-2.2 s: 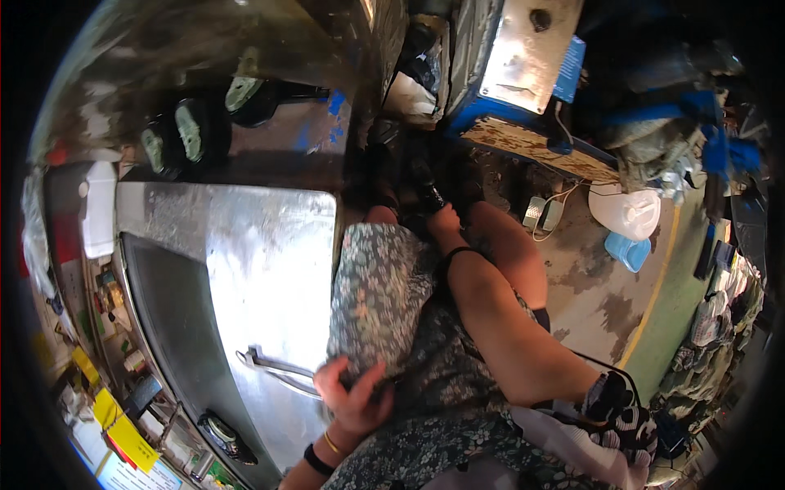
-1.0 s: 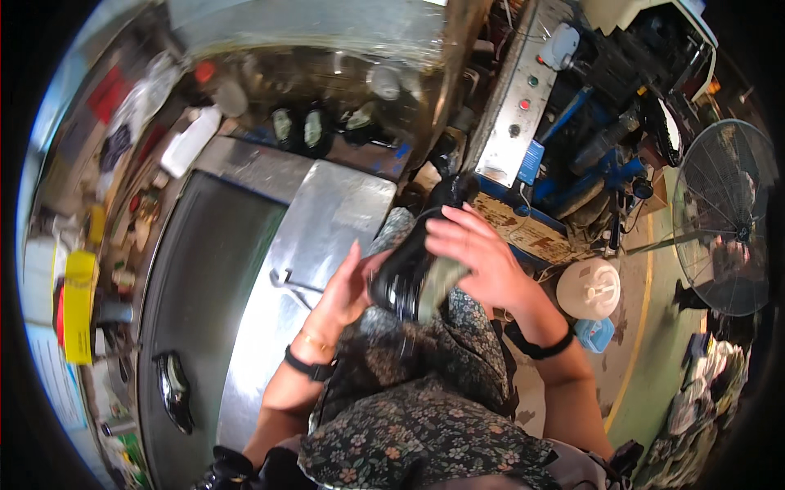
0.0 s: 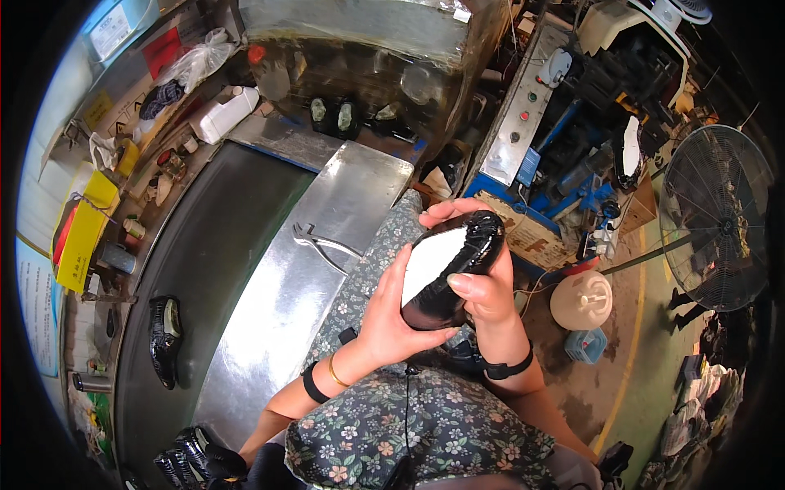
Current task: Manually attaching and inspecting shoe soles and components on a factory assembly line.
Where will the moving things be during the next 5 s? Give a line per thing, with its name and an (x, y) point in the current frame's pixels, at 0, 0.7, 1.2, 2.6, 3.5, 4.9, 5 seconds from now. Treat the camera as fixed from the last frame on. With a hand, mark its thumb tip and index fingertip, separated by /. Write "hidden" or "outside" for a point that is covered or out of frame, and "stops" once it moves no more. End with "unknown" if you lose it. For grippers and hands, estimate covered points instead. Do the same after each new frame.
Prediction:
black patent shoe on a last: (451, 267) (455, 275) (379, 285) (363, 141) (353, 115) stops
black patent shoe on a last: (629, 152) (629, 152) (629, 152) (629, 152) (629, 136) (380, 130) (363, 133)
black patent shoe on a last: (164, 339) (164, 339) (164, 339) (164, 339) hidden (177, 288) (172, 307)
left hand: (447, 331)/(405, 242) (459, 322)/(441, 272) (352, 250)/(377, 242) (312, 266)/(319, 265) (397, 246)/(401, 247) (188, 336)/(165, 331) (186, 330)/(171, 330)
right hand: (457, 279)/(455, 206) (510, 227)/(467, 189) (418, 229)/(390, 226) (356, 144)/(379, 120) (608, 161)/(631, 148) (369, 148)/(384, 135) (369, 173)/(376, 156)

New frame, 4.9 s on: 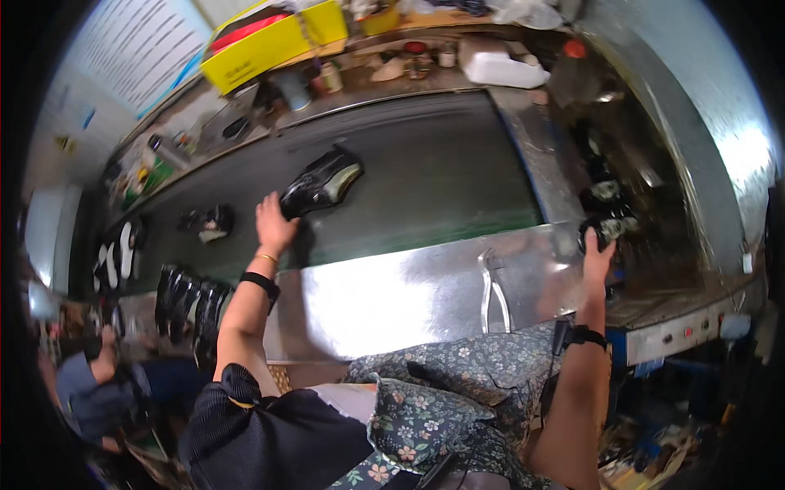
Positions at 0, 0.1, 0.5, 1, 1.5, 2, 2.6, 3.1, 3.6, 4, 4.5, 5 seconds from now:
black patent shoe on a last: (321, 183) (299, 189) (392, 212) (510, 407) (523, 401) (509, 392) (518, 390) (510, 377) (537, 378) (675, 430) (707, 417) (703, 416)
left hand: (293, 223)/(273, 200) (294, 214)/(280, 199) (362, 237)/(369, 238) (554, 330)/(549, 346) (558, 351)/(562, 343) (527, 363)/(534, 340) (528, 342)/(537, 331) (513, 344)/(503, 321) (533, 312)/(547, 321) (501, 373)/(508, 371) (501, 363)/(504, 363) (498, 364)/(501, 363)
right hand: (586, 235)/(603, 234) (570, 260)/(586, 249) (555, 344)/(563, 331) (516, 382)/(549, 363) (543, 368)/(562, 353) (536, 372)/(512, 368) (527, 380)/(537, 361) (527, 361)/(549, 347) (527, 391)/(554, 357) (648, 463)/(670, 450) (685, 432)/(700, 424) (682, 426)/(703, 419)

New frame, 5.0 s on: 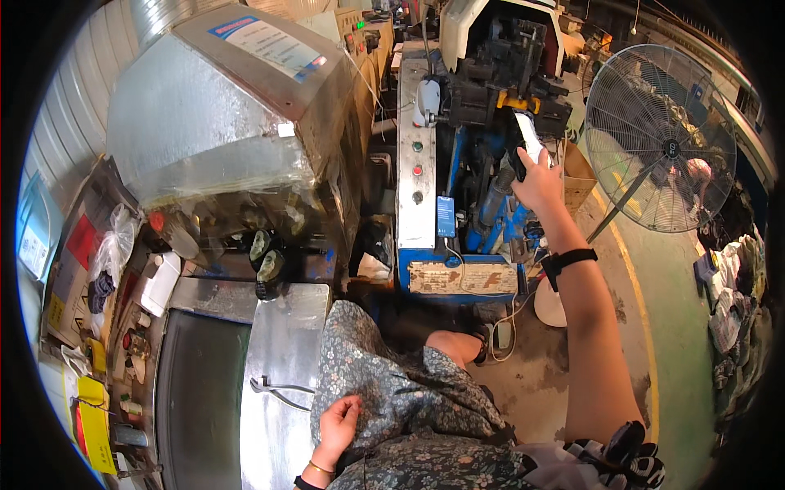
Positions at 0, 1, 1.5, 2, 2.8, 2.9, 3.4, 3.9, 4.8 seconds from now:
black patent shoe on a last: (525, 143) (523, 109) hidden hidden (498, 186) stops
black patent shoe on a last: hidden hidden outside outside (300, 418) (325, 423) (352, 412) (347, 418) (322, 421)
left hand: (356, 405)/(359, 400) (343, 415)/(347, 409) outside outside (259, 411)/(311, 398) (263, 369)/(309, 356) (342, 379)/(329, 356) (340, 385)/(330, 369) (318, 417)/(309, 407)
right hand: (519, 180)/(521, 147) (514, 139)/(514, 111) (449, 276)/(444, 264) (436, 346)/(433, 341) (290, 378)/(275, 335) (311, 405)/(298, 372) (369, 402)/(367, 381) (356, 394)/(372, 403) (334, 406)/(337, 376)

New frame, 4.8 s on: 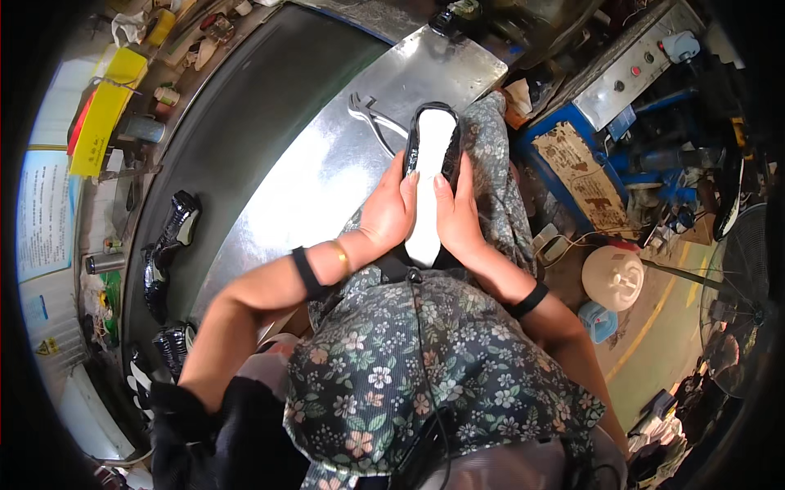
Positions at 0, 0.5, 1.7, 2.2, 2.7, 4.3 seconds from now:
black patent shoe on a last: (729, 190) hidden (738, 179) (524, 196) (533, 63) (484, 20)
black patent shoe on a last: (429, 181) (432, 183) (339, 152) (333, 158) (333, 139) (344, 119)
left hand: (413, 176)/(403, 159) (450, 99)/(450, 113) (383, 214)/(382, 189) (485, 195)/(475, 164) (328, 189)/(322, 168) (361, 168)/(365, 137)
right hand: (440, 176)/(460, 150) (466, 96)/(462, 104) (712, 199)/(737, 195) (557, 251)/(532, 182) (535, 95)/(545, 95) (586, 150)/(593, 140)

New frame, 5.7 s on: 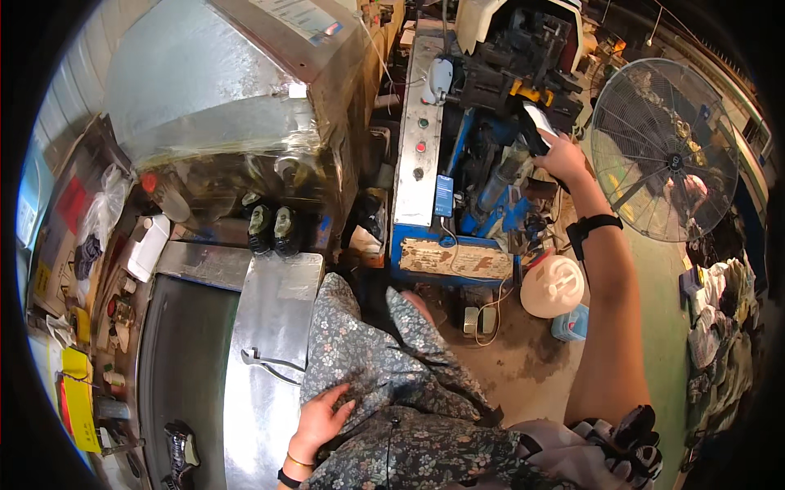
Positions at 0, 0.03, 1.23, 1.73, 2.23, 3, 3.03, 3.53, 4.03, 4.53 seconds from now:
black patent shoe on a last: (535, 129) (534, 128) hidden hidden hidden hidden hidden hidden hidden (537, 159)
black patent shoe on a last: (180, 453) (180, 453) (180, 453) (182, 443) (178, 424) (356, 394) (359, 391) (345, 375) (357, 376) (326, 382)
left hand: (354, 407)/(347, 390) (354, 406)/(347, 388) (356, 394)/(354, 377) (203, 475)/(187, 474) (208, 447)/(192, 447) (334, 334)/(356, 341) (335, 333)/(357, 340) (328, 337)/(320, 318) (345, 339)/(335, 321) (309, 351)/(301, 357)
right hand: (534, 161)/(541, 130) (531, 161)/(538, 132) (577, 143)/(568, 131) unknown

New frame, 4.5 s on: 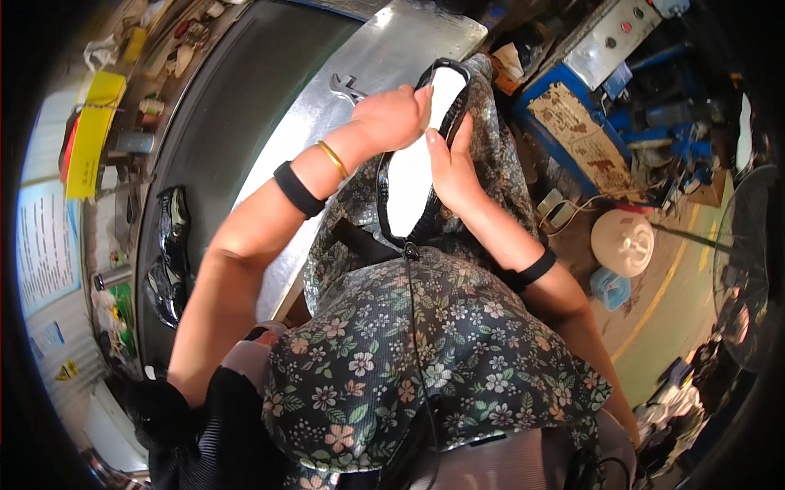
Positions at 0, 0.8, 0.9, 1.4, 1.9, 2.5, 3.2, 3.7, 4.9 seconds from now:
black patent shoe on a last: (743, 132) (743, 132) (743, 132) (743, 132) (686, 81) outside outside stops
black patent shoe on a last: (421, 153) (419, 155) (424, 151) (309, 126) (308, 129) (308, 129) (313, 121) (521, 69) (733, 119)
left hand: (426, 107)/(405, 114) (430, 92)/(411, 102) (415, 140)/(410, 124) (323, 197)/(305, 143) (440, 68)/(483, 104) outside (323, 131)/(296, 91) (422, 69)/(424, 47) (441, 166)/(444, 154)
right hand: (433, 137)/(465, 119) (446, 62)/(443, 71) (460, 60)/(449, 67) (668, 80)/(673, 71) (658, 135)/(695, 113) (449, 13)/(479, 4) (491, 115)/(488, 106) (535, 121)/(545, 66) (708, 133)/(727, 122)

